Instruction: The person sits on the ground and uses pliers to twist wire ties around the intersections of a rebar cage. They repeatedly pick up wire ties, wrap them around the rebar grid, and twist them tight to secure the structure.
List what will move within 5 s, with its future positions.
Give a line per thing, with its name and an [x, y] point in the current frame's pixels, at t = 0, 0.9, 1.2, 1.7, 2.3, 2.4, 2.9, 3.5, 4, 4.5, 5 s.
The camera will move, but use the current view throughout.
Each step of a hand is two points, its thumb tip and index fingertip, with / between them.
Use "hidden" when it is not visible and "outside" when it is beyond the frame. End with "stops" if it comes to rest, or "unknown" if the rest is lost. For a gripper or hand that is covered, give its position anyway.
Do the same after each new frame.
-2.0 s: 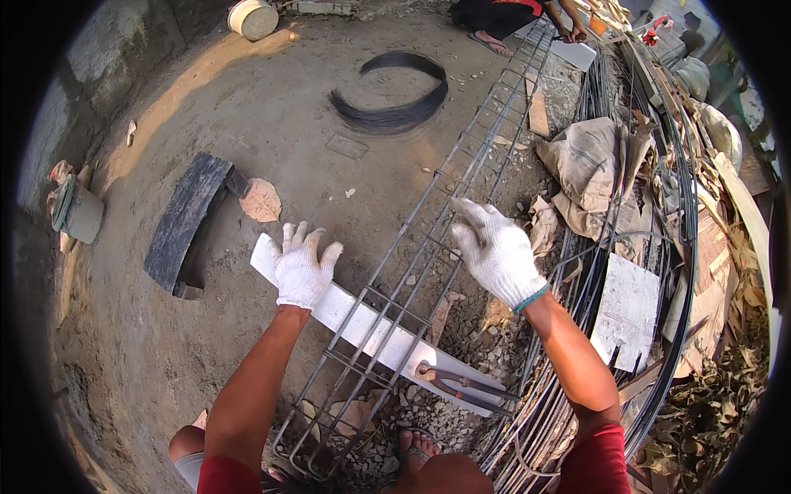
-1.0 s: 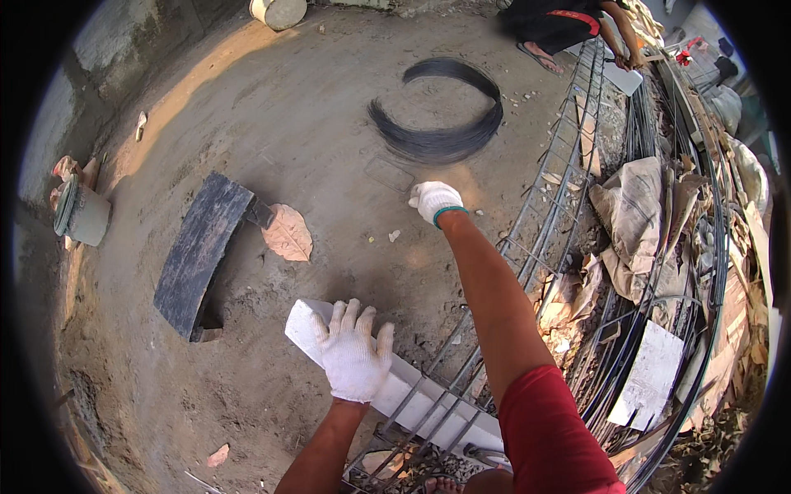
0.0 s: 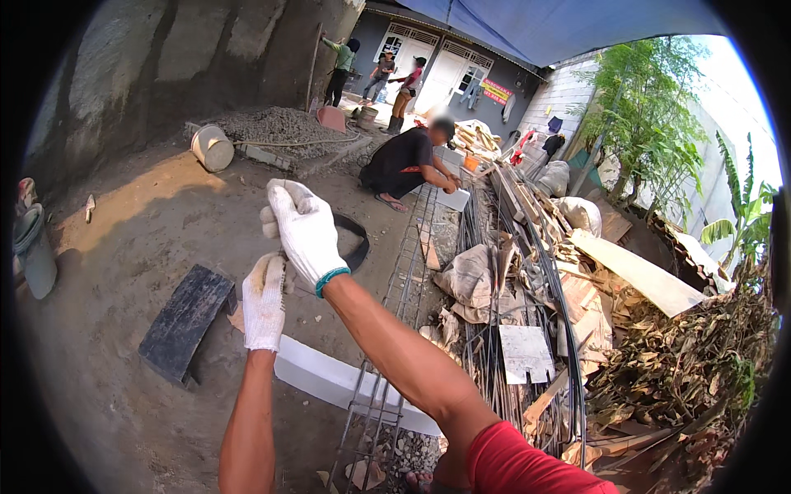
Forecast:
thin black tie wire: [277, 245] hidden hidden [354, 287] [364, 288] [363, 285] [354, 291] [318, 299] [289, 358] [296, 334] [297, 329]
left hand: [260, 256]/[265, 247] [149, 279]/[151, 280] [125, 291]/[126, 291] [344, 299]/[347, 295] [352, 298]/[354, 295] [350, 293]/[348, 282] [347, 292]/[351, 286] [267, 241]/[276, 236] [85, 257]/[84, 244] [121, 225]/[122, 210] [123, 222]/[127, 206]
right hand: [270, 190]/[269, 189] [499, 271]/[493, 276] [500, 263]/[488, 266] [365, 282]/[357, 281] [377, 277]/[374, 278] [377, 285]/[376, 286] [358, 300]/[356, 296] [332, 324]/[330, 313] [350, 375]/[347, 376] [401, 347]/[397, 339] [409, 361]/[396, 360]

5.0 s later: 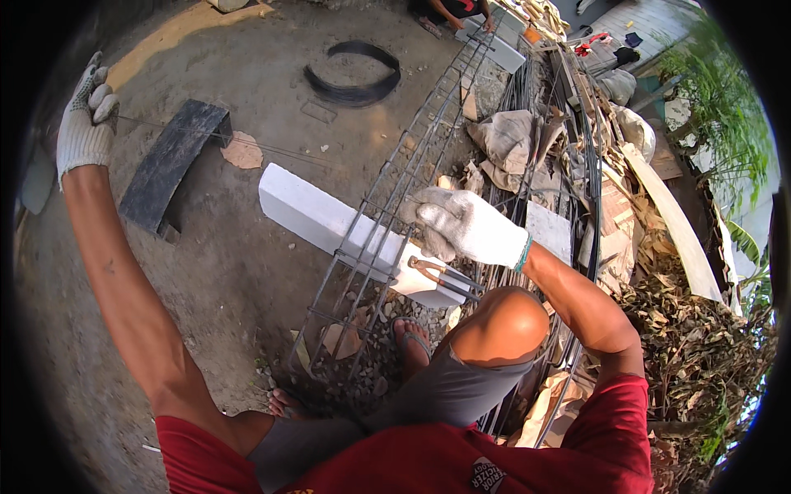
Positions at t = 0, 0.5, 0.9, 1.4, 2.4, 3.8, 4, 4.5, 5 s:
thin black tie wire: [274, 149] [248, 104] [312, 104] [457, 182] [450, 236] [416, 221] [416, 222] [402, 220] [404, 236]
left hand: [89, 74]/[97, 57] [147, 60]/[158, 47] [240, 70]/[252, 63] [449, 185]/[444, 182] [439, 230]/[438, 233] [412, 232]/[399, 238] [413, 231]/[399, 238] [410, 230]/[397, 237] [407, 235]/[397, 241]
right hand: [422, 214]/[406, 210] [510, 219]/[503, 198] [499, 261]/[491, 252] [483, 203]/[484, 172] [456, 238]/[455, 224] [429, 227]/[425, 221] [432, 223]/[427, 216] [412, 201]/[413, 202] [409, 231]/[401, 233]

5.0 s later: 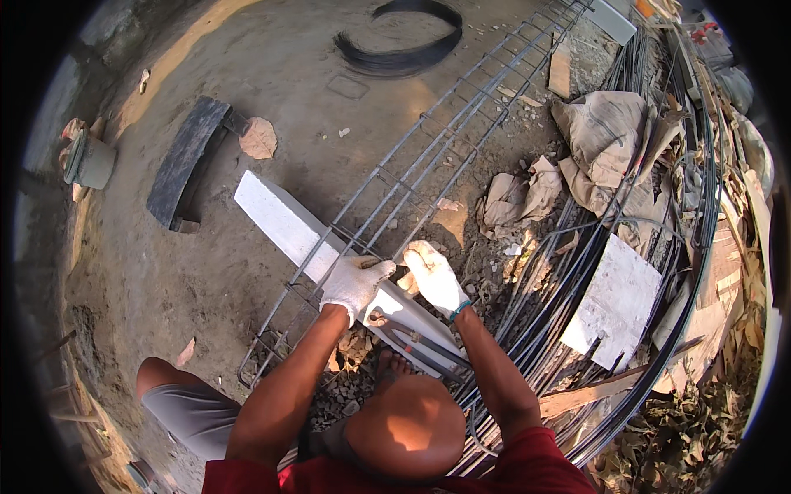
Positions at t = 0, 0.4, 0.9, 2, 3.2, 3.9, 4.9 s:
thin black tie wire: [399, 262] [397, 262] [397, 262] hidden [386, 262] [387, 265] [394, 280]
left hand: [394, 266]/[387, 268] [394, 267]/[387, 268] [391, 268]/[384, 274] [373, 264]/[369, 255] [380, 265]/[376, 266] [381, 265]/[382, 263] [387, 267]/[386, 269]
right hand: [408, 255]/[403, 254] [402, 264]/[398, 262] [401, 270]/[397, 269] [342, 247]/[337, 240] [395, 264]/[392, 272] [397, 276]/[405, 274] [412, 311]/[407, 294]

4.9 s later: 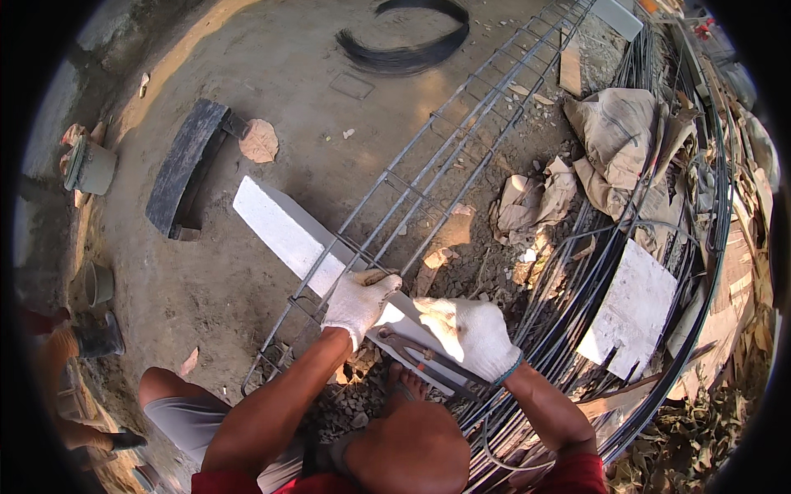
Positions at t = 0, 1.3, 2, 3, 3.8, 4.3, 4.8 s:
thin black tie wire: [407, 293] [403, 292] [398, 285] [379, 279] [377, 278] [427, 269] [395, 275]
left hand: [399, 278]/[398, 280] [399, 285]/[397, 288] [397, 287]/[389, 292] [411, 288]/[405, 290] [417, 282]/[410, 285] [412, 291]/[407, 289] [380, 270]/[384, 275]
right hand: [427, 327]/[421, 308] [414, 313]/[412, 301] [400, 297]/[404, 291] [383, 271]/[397, 265] [302, 228]/[345, 262] [446, 290]/[459, 257] [416, 284]/[419, 288]

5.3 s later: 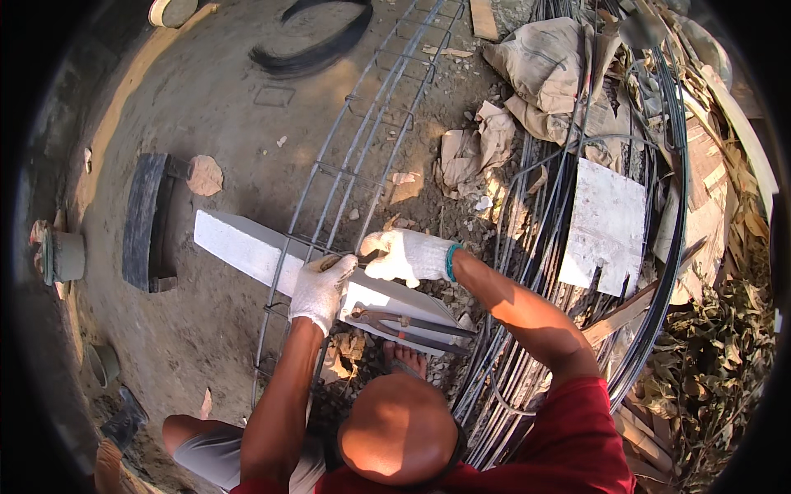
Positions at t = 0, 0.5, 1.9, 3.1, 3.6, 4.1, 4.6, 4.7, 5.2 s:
metal pliers with dark handles: [408, 329] [408, 329] [397, 328] [425, 269] [424, 268] [415, 262] [411, 268] [410, 260] [412, 269]
thin black tie wire: [360, 257] [359, 258] [373, 255] [371, 262] [373, 264] [369, 261] [368, 261] [369, 261] [420, 307]
left hand: [354, 255]/[353, 263] [354, 256]/[355, 260] [365, 256]/[361, 267] [360, 256]/[354, 267] [358, 258]/[358, 269] [356, 259]/[356, 271] [356, 258]/[355, 271] [356, 259]/[355, 272] [355, 257]/[353, 281]
right hand: [372, 272]/[366, 262] [374, 264]/[370, 252] [436, 348]/[423, 309] [464, 288]/[439, 268] [452, 287]/[430, 265] [440, 276]/[422, 250] [444, 288]/[433, 245] [445, 277]/[432, 235] [436, 283]/[433, 269]

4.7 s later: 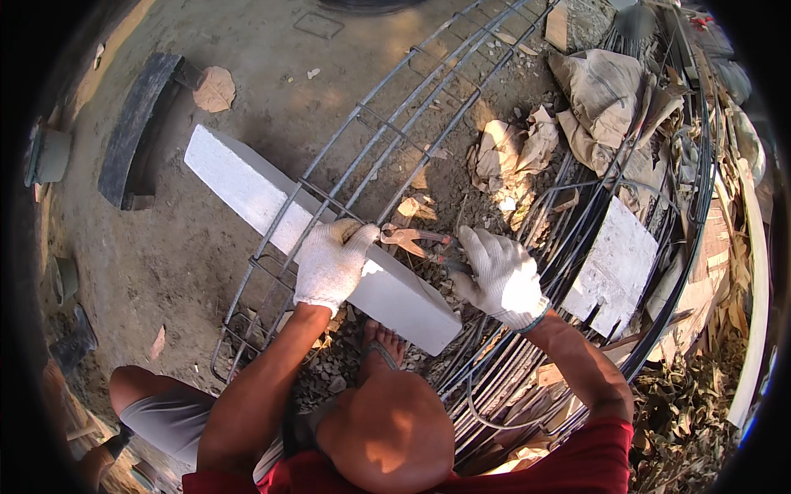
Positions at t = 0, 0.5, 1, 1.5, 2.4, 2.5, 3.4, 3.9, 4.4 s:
metal pliers with dark handles: [435, 248] [433, 257] [426, 246] [430, 261] [433, 262] [438, 266] [456, 259] [459, 269] [491, 296]
thin black tie wire: [386, 235] [428, 300] [407, 281] hidden hidden hidden hidden hidden hidden
left hand: [373, 229]/[364, 242] [372, 227]/[360, 252] [376, 222]/[362, 252] [372, 221]/[362, 245] [375, 220]/[369, 242] [377, 239]/[374, 244] [424, 217]/[438, 223] [433, 230]/[445, 239] [462, 224]/[485, 229]
right hand: [461, 274]/[464, 227] [451, 279]/[451, 262] [437, 255]/[439, 239] [448, 309]/[454, 280] [448, 311]/[455, 273] [451, 316]/[451, 289] [464, 275]/[481, 249] [483, 277]/[480, 239] [499, 322]/[482, 321]

